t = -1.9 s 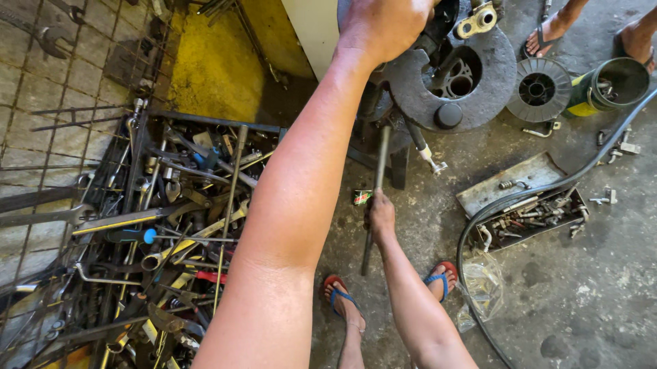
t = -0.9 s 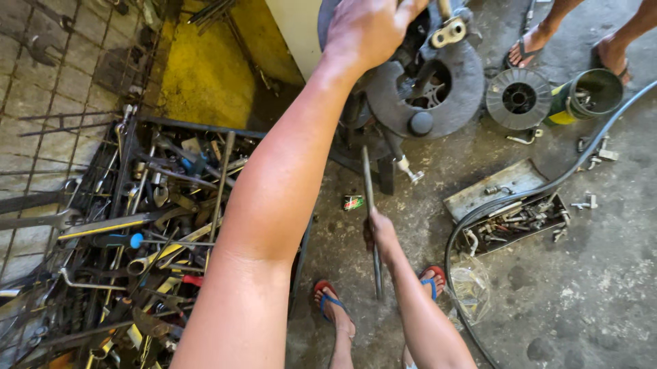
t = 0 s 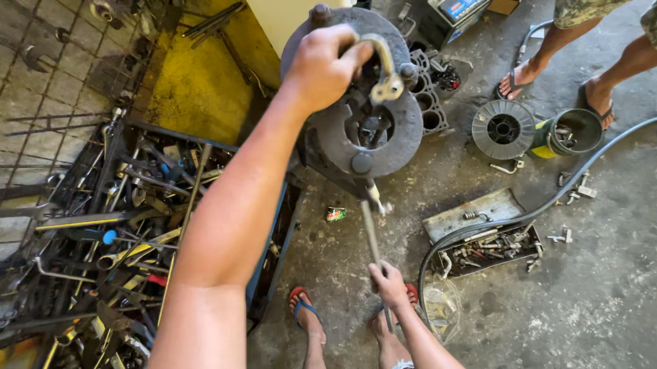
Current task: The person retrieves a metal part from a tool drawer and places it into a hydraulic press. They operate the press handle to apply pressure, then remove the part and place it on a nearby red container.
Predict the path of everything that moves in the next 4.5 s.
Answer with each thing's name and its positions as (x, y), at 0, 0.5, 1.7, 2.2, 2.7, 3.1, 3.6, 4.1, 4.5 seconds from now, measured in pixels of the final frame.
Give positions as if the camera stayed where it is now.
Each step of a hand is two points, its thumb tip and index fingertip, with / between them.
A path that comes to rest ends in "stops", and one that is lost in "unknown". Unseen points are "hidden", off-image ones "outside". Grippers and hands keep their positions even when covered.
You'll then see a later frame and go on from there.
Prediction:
black hose with bent metal fittings: (375, 45) (370, 48) hidden (296, 2) (304, 14) (300, 13) (313, 24) (326, 45) (325, 41)
steel handle rod: (377, 264) (365, 270) (372, 287) (403, 209) (349, 190) (378, 144) (373, 144) (373, 159) (382, 156)
right hand: (370, 262)/(372, 272) (356, 263)/(360, 277) (353, 288)/(359, 289) (393, 201)/(388, 199) (363, 148)/(359, 139) (354, 140)/(346, 131) (353, 144)/(349, 128) (356, 160)/(354, 136) (367, 148)/(360, 137)

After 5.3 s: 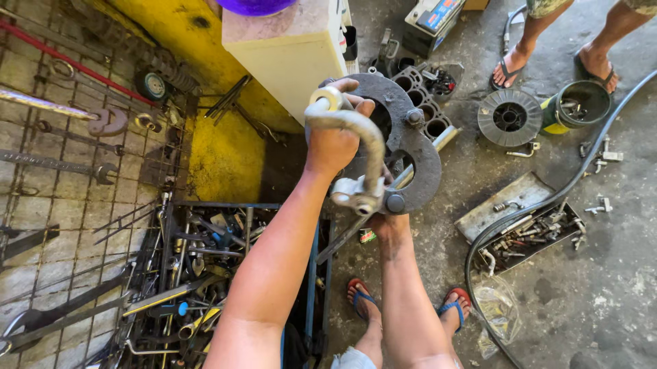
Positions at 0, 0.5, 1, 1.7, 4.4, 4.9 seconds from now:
black hose with bent metal fittings: (339, 111) (345, 80) (396, 106) (357, 158) hidden hidden
steel handle rod: (364, 218) (358, 206) (353, 205) (341, 212) (367, 244) (366, 247)
left hand: (372, 104)/(359, 98) (370, 93)/(357, 85) (391, 112)/(377, 102) (372, 119)/(360, 118) unknown
right hand: (385, 175)/(377, 168) (380, 173)/(370, 161) (375, 165)/(365, 159) (380, 166)/(370, 165) (369, 220)/(364, 216) (370, 225)/(364, 220)

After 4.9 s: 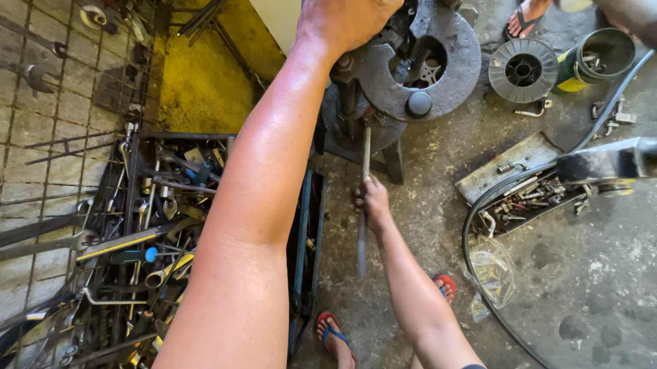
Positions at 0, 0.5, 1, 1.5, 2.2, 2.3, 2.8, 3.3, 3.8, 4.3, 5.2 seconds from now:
steel handle rod: (363, 200) (402, 169) (413, 161) (428, 197) (400, 182) (427, 167) (415, 182) (416, 180) (408, 181) (415, 173) (411, 178)
right hand: (368, 175)/(362, 171) (398, 154)/(406, 131) (410, 158)/(416, 134) (409, 142)/(403, 144) (394, 180)/(380, 175) (415, 157)/(400, 158) (404, 197)/(399, 188) (404, 197)/(398, 187) (396, 209)/(392, 196) (402, 178)/(397, 174) (398, 194)/(392, 185)

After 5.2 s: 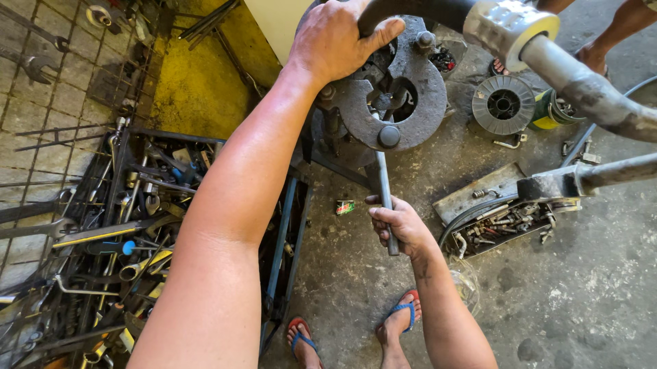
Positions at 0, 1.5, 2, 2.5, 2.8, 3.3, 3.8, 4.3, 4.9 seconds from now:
black hose with bent metal fittings: (436, 8) (444, 13) (431, 25) (446, 44) (439, 39) (419, 67) (424, 93) (448, 75) outside
steel handle rod: (386, 197) (379, 199) (388, 183) (387, 194) (376, 192) (397, 190) (383, 196) (387, 197) (391, 190)
left hand: (402, 27)/outside (402, 27)/outside (394, 35)/(367, 23) (394, 43)/(369, 30) (394, 44)/(369, 29) (389, 53)/(367, 36) (396, 49)/(364, 47) (396, 57)/(379, 28) outside/(426, 5)
right hand: (373, 211)/(368, 201) (366, 226)/(362, 212) (378, 202)/(378, 205) (384, 217)/(386, 212) (364, 217)/(367, 219) (381, 211)/(382, 214) (379, 213)/(379, 213) (378, 204)/(378, 200) (373, 197)/(380, 209)

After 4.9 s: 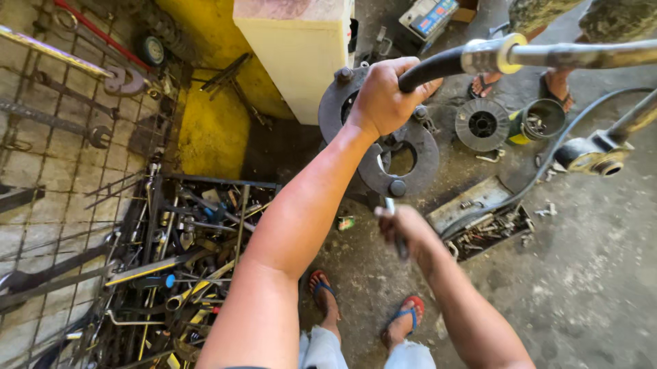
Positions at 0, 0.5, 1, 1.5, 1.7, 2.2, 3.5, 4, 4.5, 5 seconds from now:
black hose with bent metal fittings: (439, 66) (451, 77) (473, 48) (443, 38) (449, 45) (471, 57) (444, 45) (470, 56) (431, 45) (424, 38)
steel handle rod: (392, 213) (402, 220) (385, 223) (393, 218) (397, 217) (392, 234) (402, 208) (395, 226) (379, 213) (387, 217)
left hand: (436, 80)/(421, 89) (438, 90)/(421, 92) (451, 76)/(434, 79) (440, 57)/(430, 56) (440, 66)/(424, 75) (445, 77)/(426, 80) (431, 67)/(416, 77) (443, 75)/(426, 80) (452, 45)/(441, 43) (436, 45)/(423, 52)
right hand: (377, 220)/(383, 230) (399, 228)/(398, 231) (379, 221)/(383, 222) (370, 223)/(379, 227) (383, 223)/(387, 228) (384, 228)/(387, 231) (397, 212)/(400, 222) (388, 227)/(394, 235) (367, 224)/(370, 231) (371, 228)/(376, 232)

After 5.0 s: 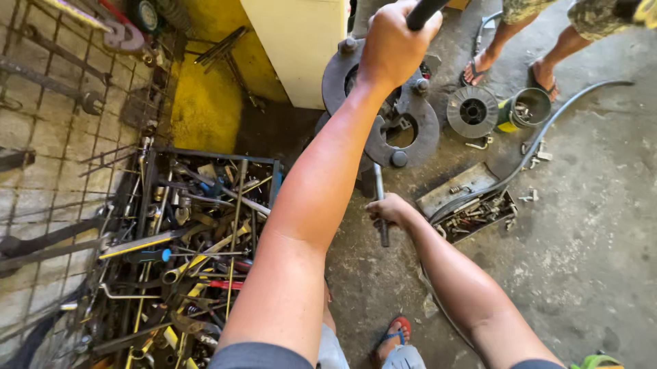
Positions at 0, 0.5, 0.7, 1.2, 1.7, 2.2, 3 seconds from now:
black hose with bent metal fittings: (429, 9) (472, 21) (472, 14) (469, 7) outside (453, 11) (476, 34)
steel handle rod: (381, 197) (389, 202) (392, 211) (389, 212) (374, 201) (392, 202) (388, 219)
left hand: (440, 16)/(427, 24) (445, 41)/(430, 49) (448, 38)/(430, 47) (446, 32)/(427, 44) (445, 22)/(431, 32) (443, 28)/(425, 39) (450, 47)/(429, 53)
right hand: (365, 207)/(370, 211) (387, 207)/(387, 215) (388, 213)/(388, 218) (381, 209)/(384, 215) (363, 203)/(366, 212) (377, 201)/(376, 209) (383, 211)/(384, 215)

